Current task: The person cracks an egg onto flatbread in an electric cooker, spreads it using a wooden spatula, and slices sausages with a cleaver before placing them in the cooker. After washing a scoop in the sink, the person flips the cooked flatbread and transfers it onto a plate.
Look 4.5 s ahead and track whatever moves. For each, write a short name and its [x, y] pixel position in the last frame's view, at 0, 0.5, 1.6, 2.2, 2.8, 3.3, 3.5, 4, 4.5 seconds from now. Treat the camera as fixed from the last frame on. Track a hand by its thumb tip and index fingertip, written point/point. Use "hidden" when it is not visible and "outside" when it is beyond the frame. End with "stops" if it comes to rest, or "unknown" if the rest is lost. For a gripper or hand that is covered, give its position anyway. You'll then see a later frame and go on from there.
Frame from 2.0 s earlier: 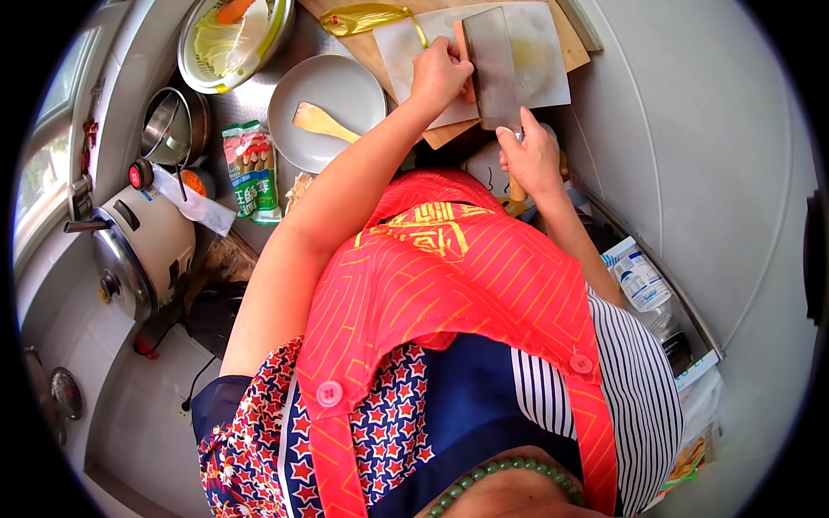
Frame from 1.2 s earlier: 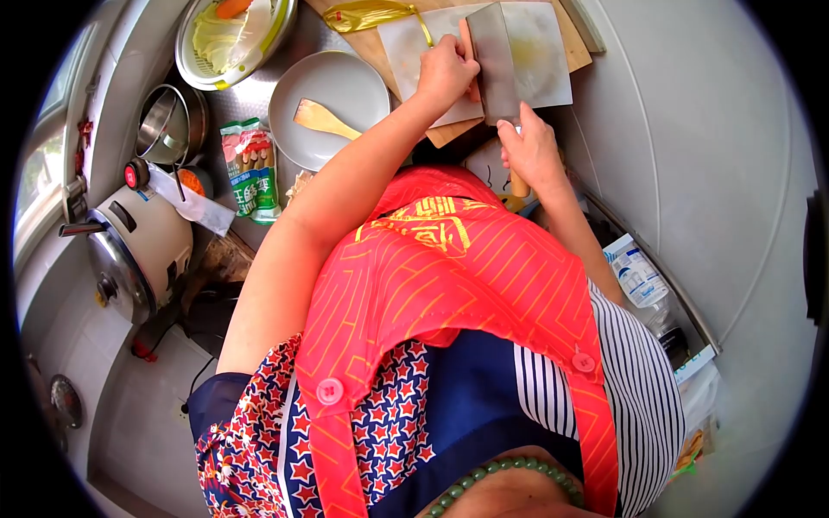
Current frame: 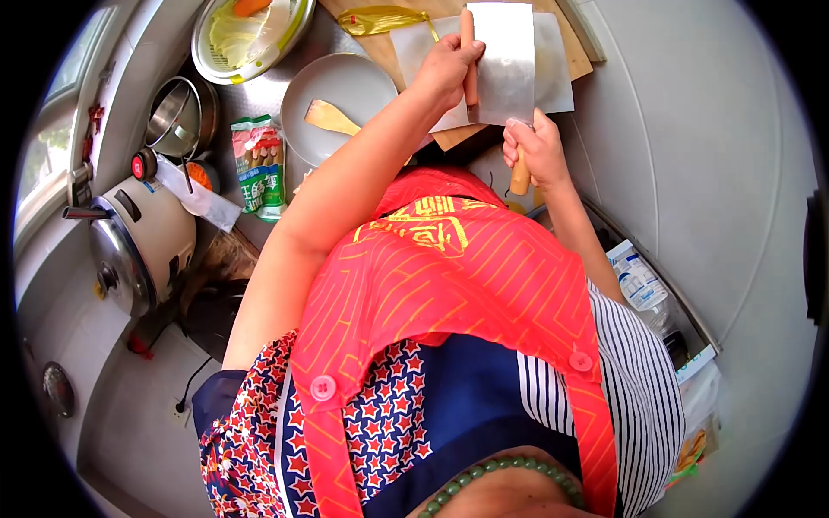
cleaver with wooden handle: [503, 73] [524, 71] [410, 157] [410, 157] hidden hidden hidden hidden hidden
pink sausage half: [469, 62] [423, 66] [237, 315] [242, 341] [188, 353] [209, 351] [217, 350] [233, 349] [223, 345]
pink sausage half: hidden [406, 47] [232, 298] [237, 327] [180, 337] [204, 340] [212, 340] [230, 342] [220, 338]
black electric cooker lid: [214, 317] [214, 317] [214, 317] [238, 319] [213, 361] hidden hidden hidden hidden
left hand: [480, 41]/[481, 41] [407, 41]/[411, 41] [246, 273]/[253, 254] [274, 292]/[271, 293] [229, 356]/[226, 353] unknown
right hand: [509, 122]/[512, 124] [516, 125]/[524, 122] [267, 293]/[274, 291] [258, 315]/[261, 311] [193, 322]/[197, 313] unknown

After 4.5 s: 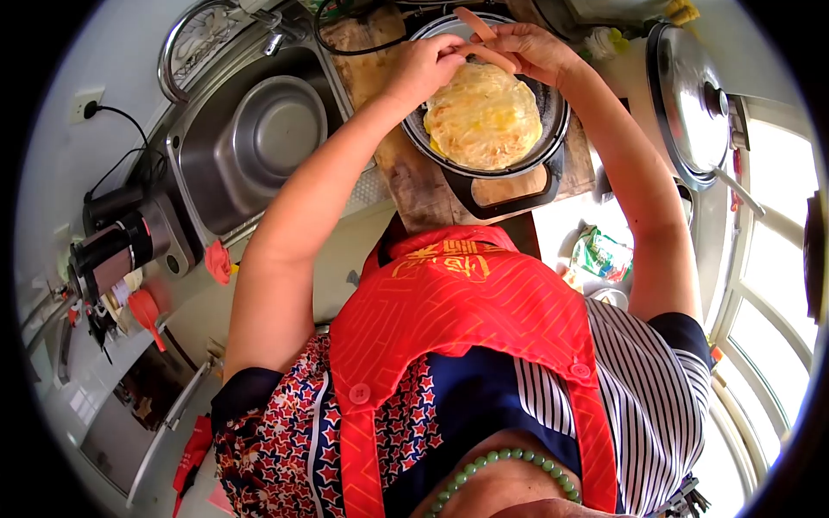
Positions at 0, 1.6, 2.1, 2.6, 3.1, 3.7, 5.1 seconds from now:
pink sausage half: [487, 54] [445, 51] [445, 51] [445, 51] hidden hidden hidden
pink sausage half: [477, 26] [535, 54] [535, 54] [535, 54] hidden hidden hidden
black electric cooker lid: hidden outside outside outside [525, 110] [494, 111] [485, 84]
left hand: [463, 57]/[460, 47] outside unknown
right hand: [488, 41]/[474, 40] outside unknown

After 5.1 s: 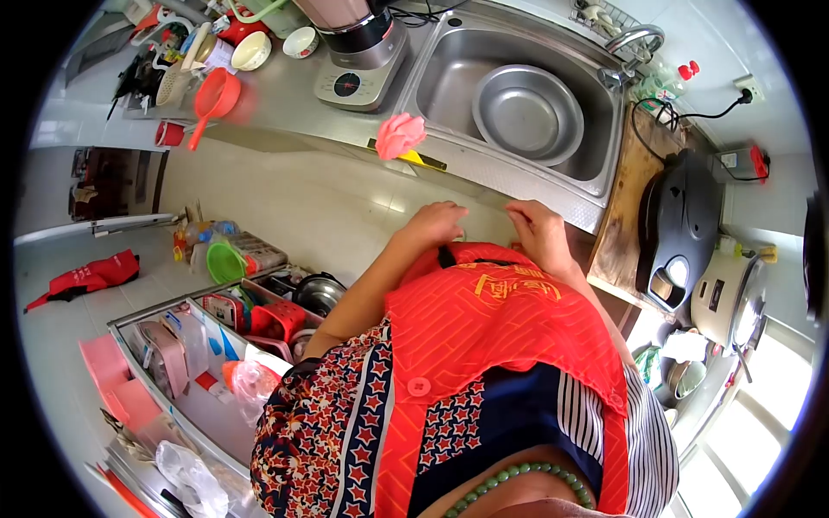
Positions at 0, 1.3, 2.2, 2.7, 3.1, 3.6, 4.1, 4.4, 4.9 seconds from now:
left hand: [458, 233]/[463, 214] [486, 243]/[489, 224] [492, 252]/[496, 233] [496, 253]/[499, 233] [497, 253]/[501, 233] [501, 256]/[505, 236] [503, 247]/[499, 237] [488, 230]/[491, 224] [468, 208]/[489, 183]
right hand: [515, 215]/[513, 206] [544, 241]/[541, 233] [556, 243]/[552, 236] [559, 246]/[555, 238] [559, 247]/[555, 238] [563, 248]/[559, 240] [552, 248]/[550, 240] [546, 244]/[543, 236] [539, 235]/[535, 225]

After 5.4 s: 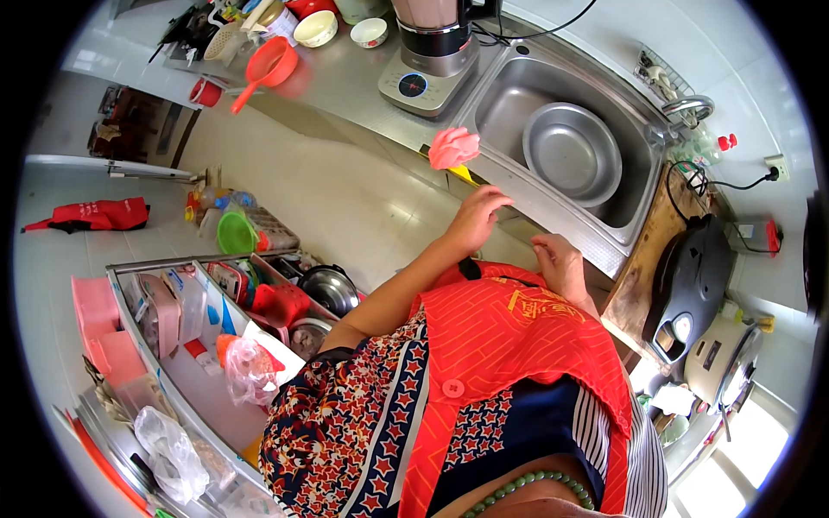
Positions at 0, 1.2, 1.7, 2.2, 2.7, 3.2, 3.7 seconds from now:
red plastic scoop: [272, 63] [272, 63] [276, 64] [286, 79] [510, 120] [599, 162] [571, 143]
left hand: [490, 214]/[510, 201] [287, 131]/[275, 117] [255, 107]/[245, 94] [296, 126]/[292, 128] [474, 183]/[480, 188] [574, 209]/[572, 201] [552, 166]/[553, 169]
right hand: [539, 249]/[537, 240] [360, 151]/[353, 143] [347, 124]/[345, 118] [406, 145]/[404, 139] [512, 190]/[506, 184] [591, 179]/[585, 186] [571, 162]/[565, 164]

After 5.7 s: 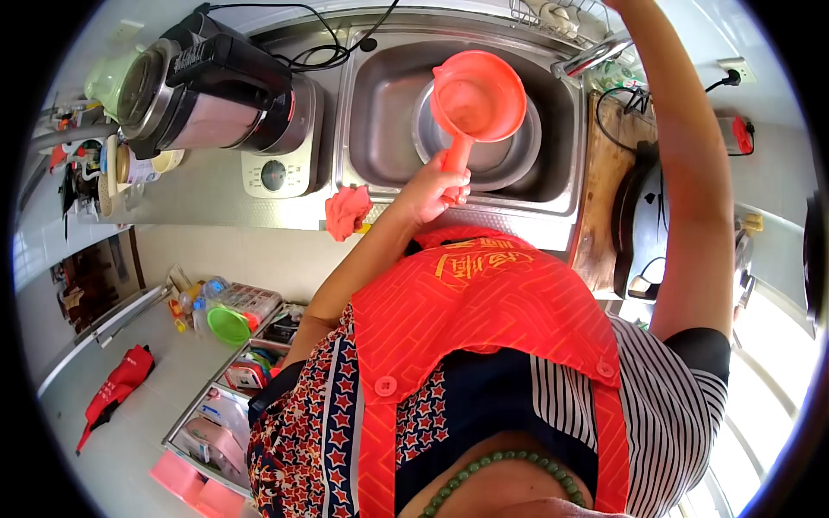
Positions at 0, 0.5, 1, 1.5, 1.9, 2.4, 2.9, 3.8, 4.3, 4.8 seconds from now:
red plastic scoop: [477, 98] [475, 100] [460, 98] [469, 120] [474, 118] [464, 113] [452, 122] [455, 127] [469, 134] [464, 131]
steel wool scrubber: hidden [474, 113] [444, 129] [494, 129] [441, 124] [427, 120] [454, 154] [479, 140] [462, 87] [467, 156]
left hand: [466, 181]/[464, 160] [456, 194]/[455, 169] [448, 189]/[446, 165] [441, 197]/[441, 175] [466, 217]/[469, 191] [465, 214]/[462, 190] [440, 220]/[441, 193] [418, 200]/[419, 182] [433, 219]/[439, 201] [441, 216]/[442, 198]
right hand: outside [479, 126]/[467, 116] [432, 130]/[427, 124] [514, 145]/[507, 139] [430, 103]/[429, 101] [411, 100]/[411, 97] [453, 169]/[448, 158] [478, 142]/[476, 131] [466, 121]/[459, 117] [440, 146]/[437, 144]

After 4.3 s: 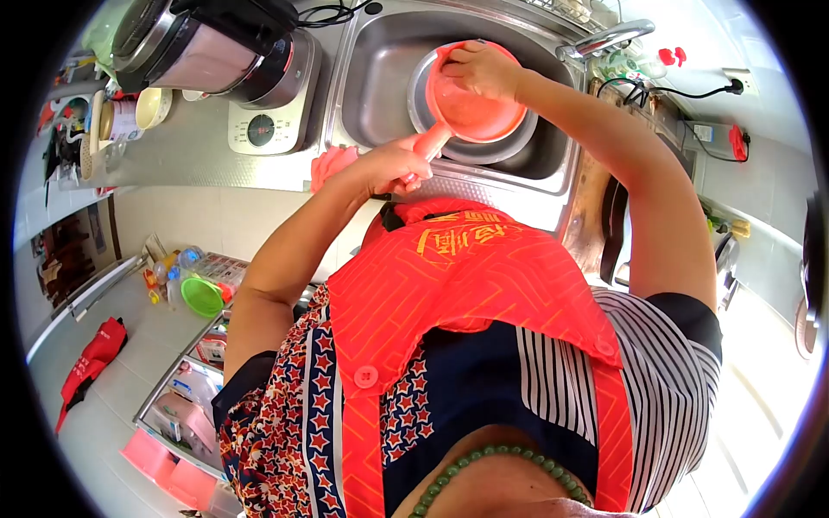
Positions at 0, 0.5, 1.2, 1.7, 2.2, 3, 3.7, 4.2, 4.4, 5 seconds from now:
red plastic scoop: [475, 92] [469, 90] [369, 79] [390, 72] [457, 51] [512, 89] [470, 79] [468, 89] [470, 61] [433, 93]
steel wool scrubber: [469, 52] [466, 121] [408, 82] [440, 95] hidden hidden hidden hidden hidden hidden
left hand: [431, 173]/[438, 157] [438, 173]/[440, 156] [361, 152]/[342, 141] [362, 148]/[346, 121] [434, 131]/[435, 122] [488, 140]/[488, 141] [468, 140]/[462, 141] [452, 128]/[471, 145] [455, 123]/[476, 137] [455, 159]/[461, 158]
right hand: [470, 85]/[463, 81] [441, 107]/[436, 107] [402, 65]/[396, 65] [432, 75]/[431, 74] outside [565, 57]/[570, 67] [575, 77]/[562, 77] [489, 123]/[482, 134] [470, 118]/[460, 121] [481, 139]/[489, 118]

